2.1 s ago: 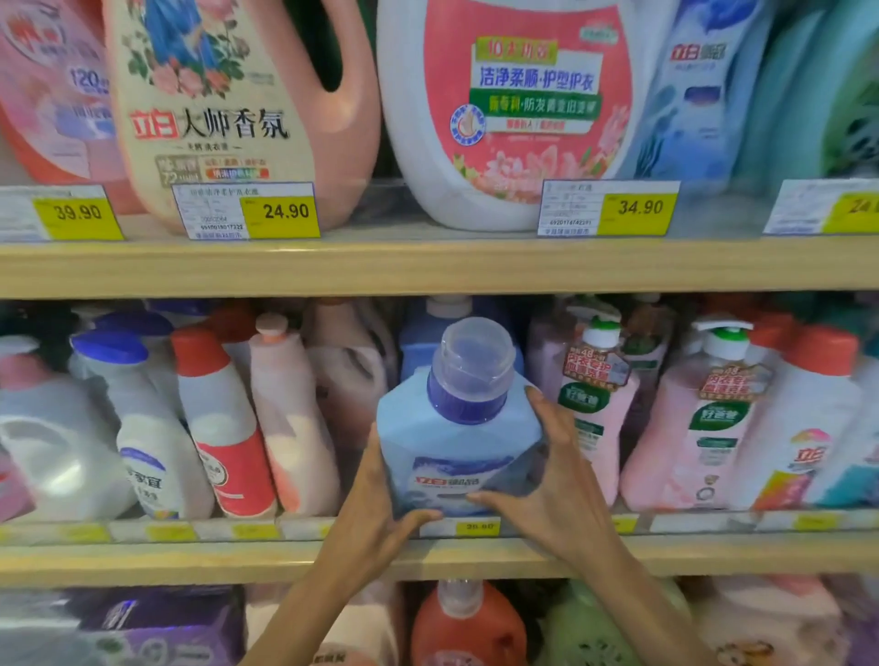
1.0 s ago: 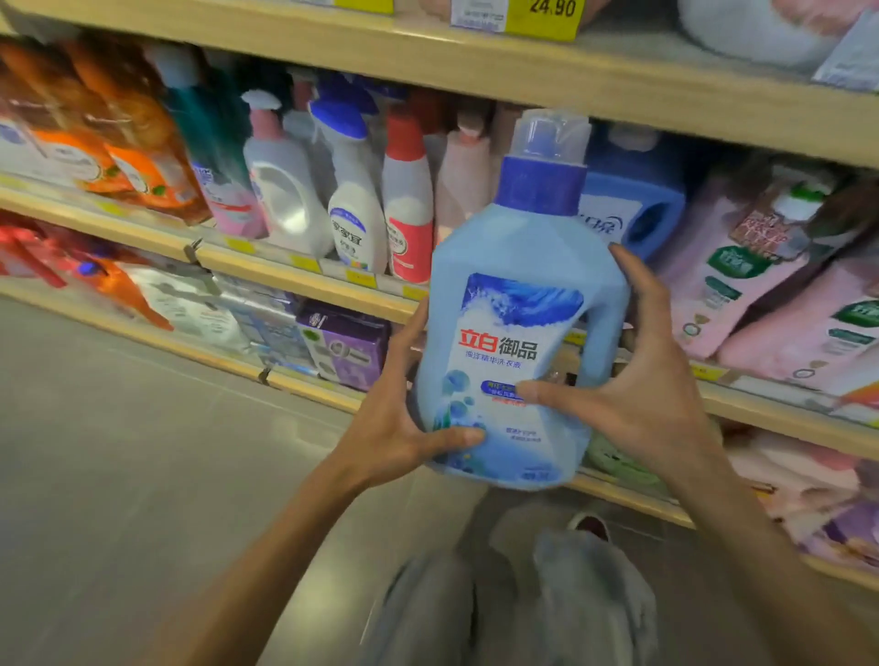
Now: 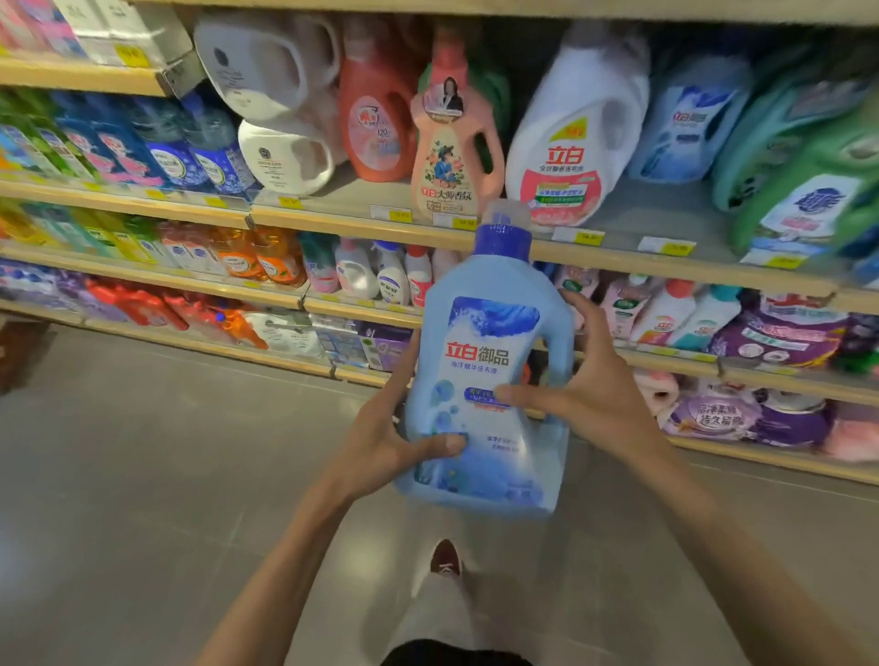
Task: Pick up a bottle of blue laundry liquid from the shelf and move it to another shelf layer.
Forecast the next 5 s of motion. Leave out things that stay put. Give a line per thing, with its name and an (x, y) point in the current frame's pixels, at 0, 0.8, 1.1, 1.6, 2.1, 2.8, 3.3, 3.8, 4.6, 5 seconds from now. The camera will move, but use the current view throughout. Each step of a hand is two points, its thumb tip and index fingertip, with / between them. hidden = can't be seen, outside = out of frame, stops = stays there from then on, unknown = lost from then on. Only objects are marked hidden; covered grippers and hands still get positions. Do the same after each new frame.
light blue detergent bottle with dark blue collar: (488, 382) (671, 534) (698, 468) (713, 328) (716, 237) (699, 163) (690, 176) (684, 190) (680, 187) (700, 174)
left hand: (463, 436)/(429, 331) (644, 607)/(609, 496) (677, 516)/(643, 426) (691, 358)/(665, 301) (699, 261)/(671, 214) (693, 190)/(666, 133) (683, 207)/(660, 153) (672, 215)/(654, 167) (668, 213)/(654, 181) (672, 192)/(660, 175)
right hand: (495, 395)/(552, 292) (733, 590)/(813, 454) (750, 486)/(827, 387) (753, 321)/(813, 248) (749, 218)/(794, 153) (736, 158)/(792, 82) (719, 188)/(776, 116) (709, 197)/(771, 126) (716, 195)/(774, 124) (737, 196)/(781, 125)

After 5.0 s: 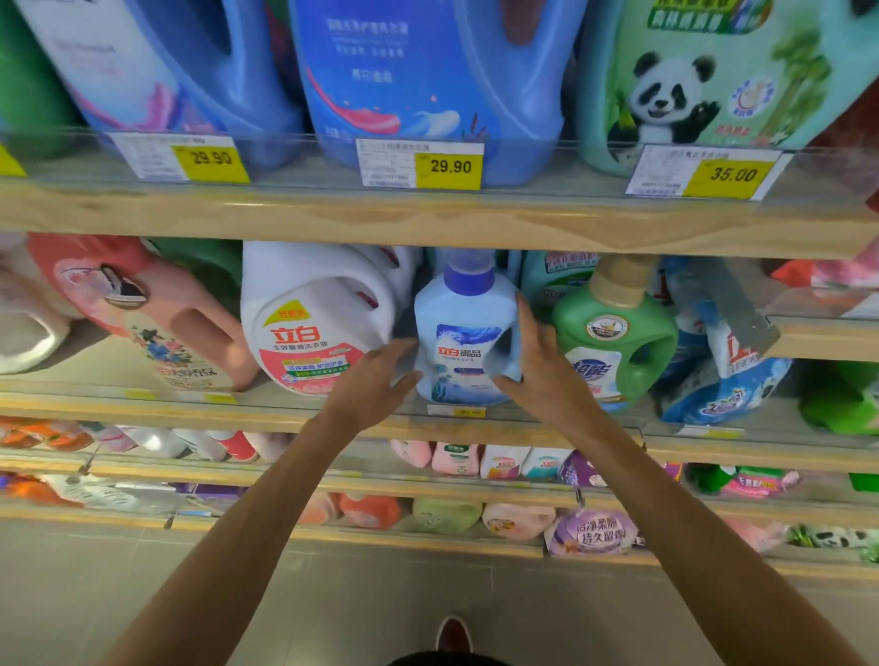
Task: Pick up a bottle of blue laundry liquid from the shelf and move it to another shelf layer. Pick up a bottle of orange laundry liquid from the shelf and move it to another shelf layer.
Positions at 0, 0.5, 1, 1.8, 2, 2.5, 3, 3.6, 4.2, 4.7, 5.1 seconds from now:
left hand: (419, 374)/(413, 347) (315, 483)/(310, 436) outside/(263, 633) outside outside outside outside/(171, 656) (276, 591)/(281, 567) (342, 539)/(336, 512) (362, 522)/(339, 489) (365, 520)/(340, 489)
right hand: (492, 375)/(520, 297) (450, 481)/(476, 423) outside/(455, 627) outside outside outside outside/(290, 642) (333, 579)/(354, 545) (368, 531)/(382, 500) (365, 517)/(385, 481) (368, 518)/(394, 483)

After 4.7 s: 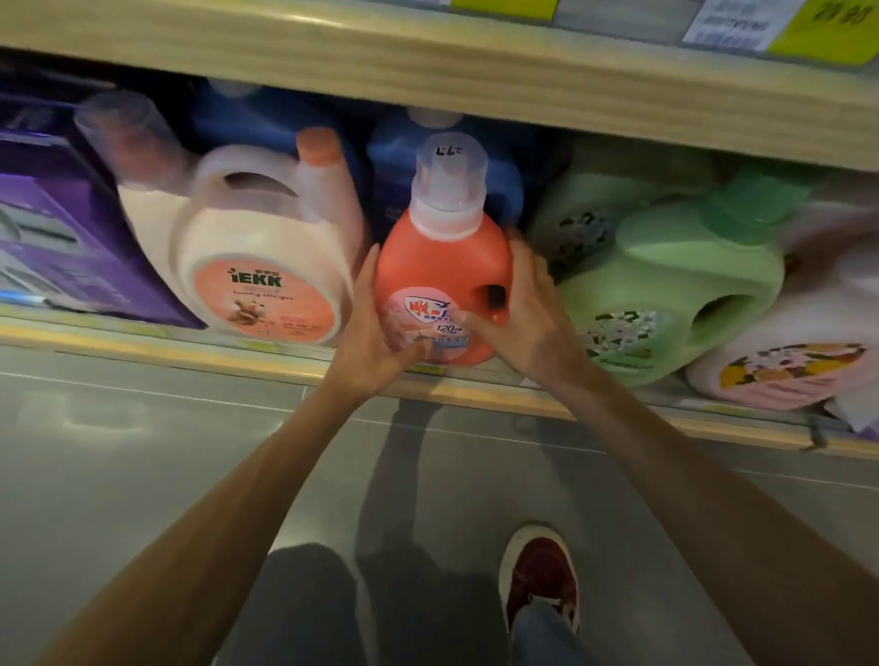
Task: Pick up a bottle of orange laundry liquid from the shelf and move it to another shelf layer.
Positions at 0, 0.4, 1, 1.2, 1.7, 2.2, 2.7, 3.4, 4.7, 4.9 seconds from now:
orange detergent bottle with clear cap: (444, 282) (457, 282) (455, 276) (452, 280) (379, 339) (241, 431) hidden hidden hidden hidden
left hand: (431, 340)/(375, 254) (438, 336)/(379, 251) (441, 344)/(387, 243) (443, 346)/(374, 249) (365, 437)/(308, 309) (197, 537)/(99, 384) unknown
right hand: (452, 316)/(511, 227) (456, 323)/(527, 244) (453, 328)/(520, 230) (452, 337)/(523, 230) (367, 411)/(442, 252) (210, 473)/(305, 278) unknown

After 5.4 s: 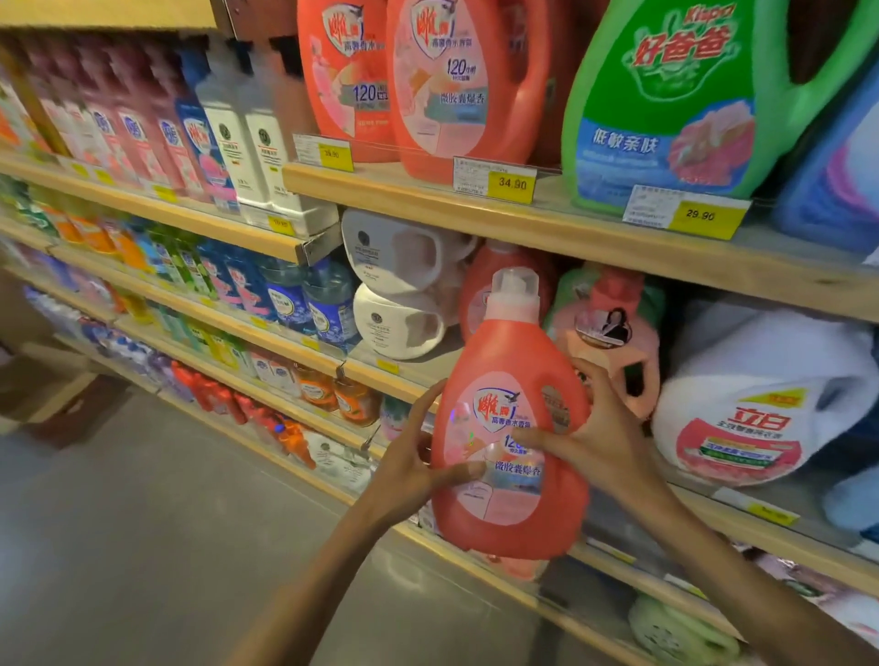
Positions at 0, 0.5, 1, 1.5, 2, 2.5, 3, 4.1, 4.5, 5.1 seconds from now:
orange detergent bottle with clear cap: (511, 437) (475, 366) (465, 329) (474, 320) stops
left hand: (484, 467)/(448, 381) (448, 397)/(432, 331) (442, 352)/(431, 295) (456, 340)/(439, 287) (457, 355)/(446, 305) (453, 354)/(444, 304) (429, 357)/(438, 332) (433, 589)/(450, 539) (446, 659)/(467, 594) (522, 567)/(541, 527)
right hand: (510, 439)/(559, 358) (467, 369)/(518, 315) (456, 334)/(516, 286) (475, 340)/(533, 308) (472, 355)/(525, 322) (474, 355)/(526, 330) (497, 405)/(526, 388) outside/(538, 651) outside outside/(691, 632)

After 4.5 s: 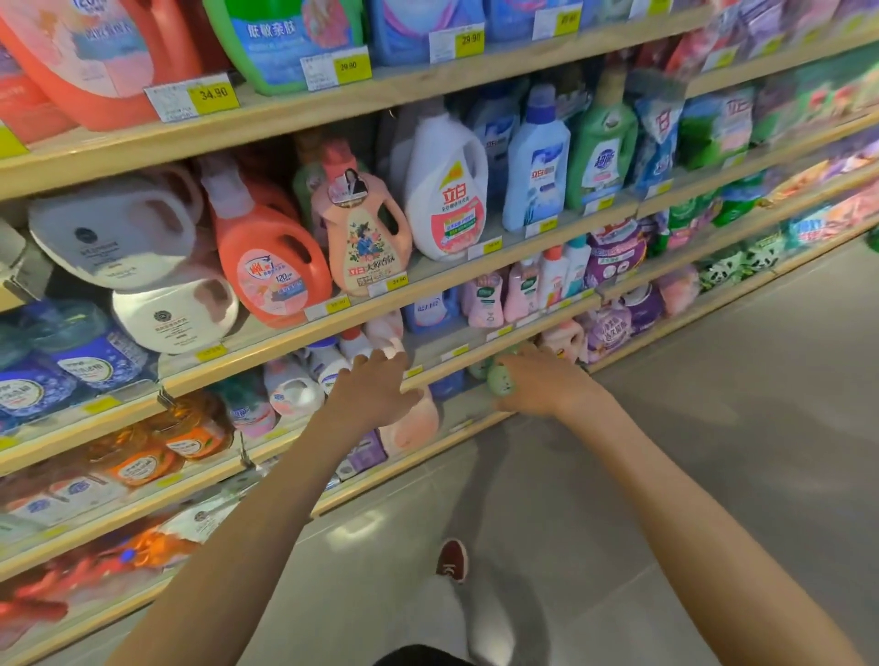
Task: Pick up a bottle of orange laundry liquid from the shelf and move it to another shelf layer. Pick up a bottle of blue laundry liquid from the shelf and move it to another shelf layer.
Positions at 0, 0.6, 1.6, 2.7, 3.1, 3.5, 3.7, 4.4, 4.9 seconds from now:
blue detergent bottle with white cap and pale label: (426, 25) (426, 25) (426, 25) outside outside outside outside outside outside
left hand: (421, 391)/(405, 366) (416, 315)/(409, 297) (418, 16)/outside outside outside (439, 3)/outside outside outside (491, 6)/outside
right hand: (492, 405)/(500, 367) (491, 313)/(494, 278) (498, 13)/outside outside outside outside outside outside outside

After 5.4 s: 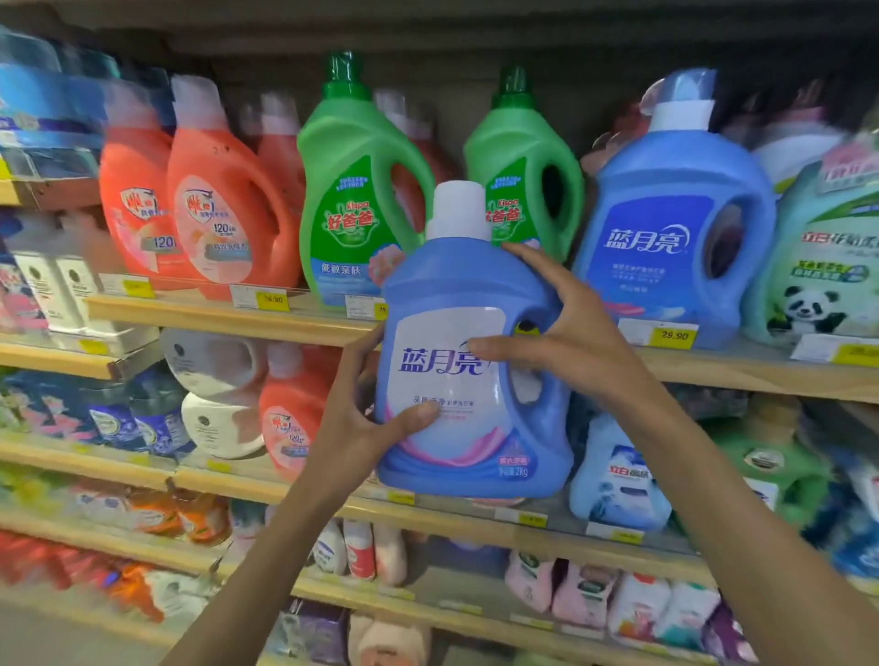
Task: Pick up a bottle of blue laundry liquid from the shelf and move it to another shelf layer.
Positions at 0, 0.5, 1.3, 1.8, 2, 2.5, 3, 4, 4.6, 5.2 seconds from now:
blue detergent bottle with white cap and pale label: (471, 364) (386, 569) outside outside outside outside (452, 652) (458, 573) (459, 559) (458, 561)
left hand: (436, 411)/(393, 335) (353, 614)/(330, 503) outside outside outside outside/(410, 645) outside/(427, 611) (447, 585)/(433, 536) stops
right hand: (468, 349)/(497, 247) (389, 546)/(429, 425) outside/(400, 645) outside/(416, 653) outside/(436, 633) outside/(459, 613) (456, 647)/(474, 595) (462, 568)/(490, 524) stops

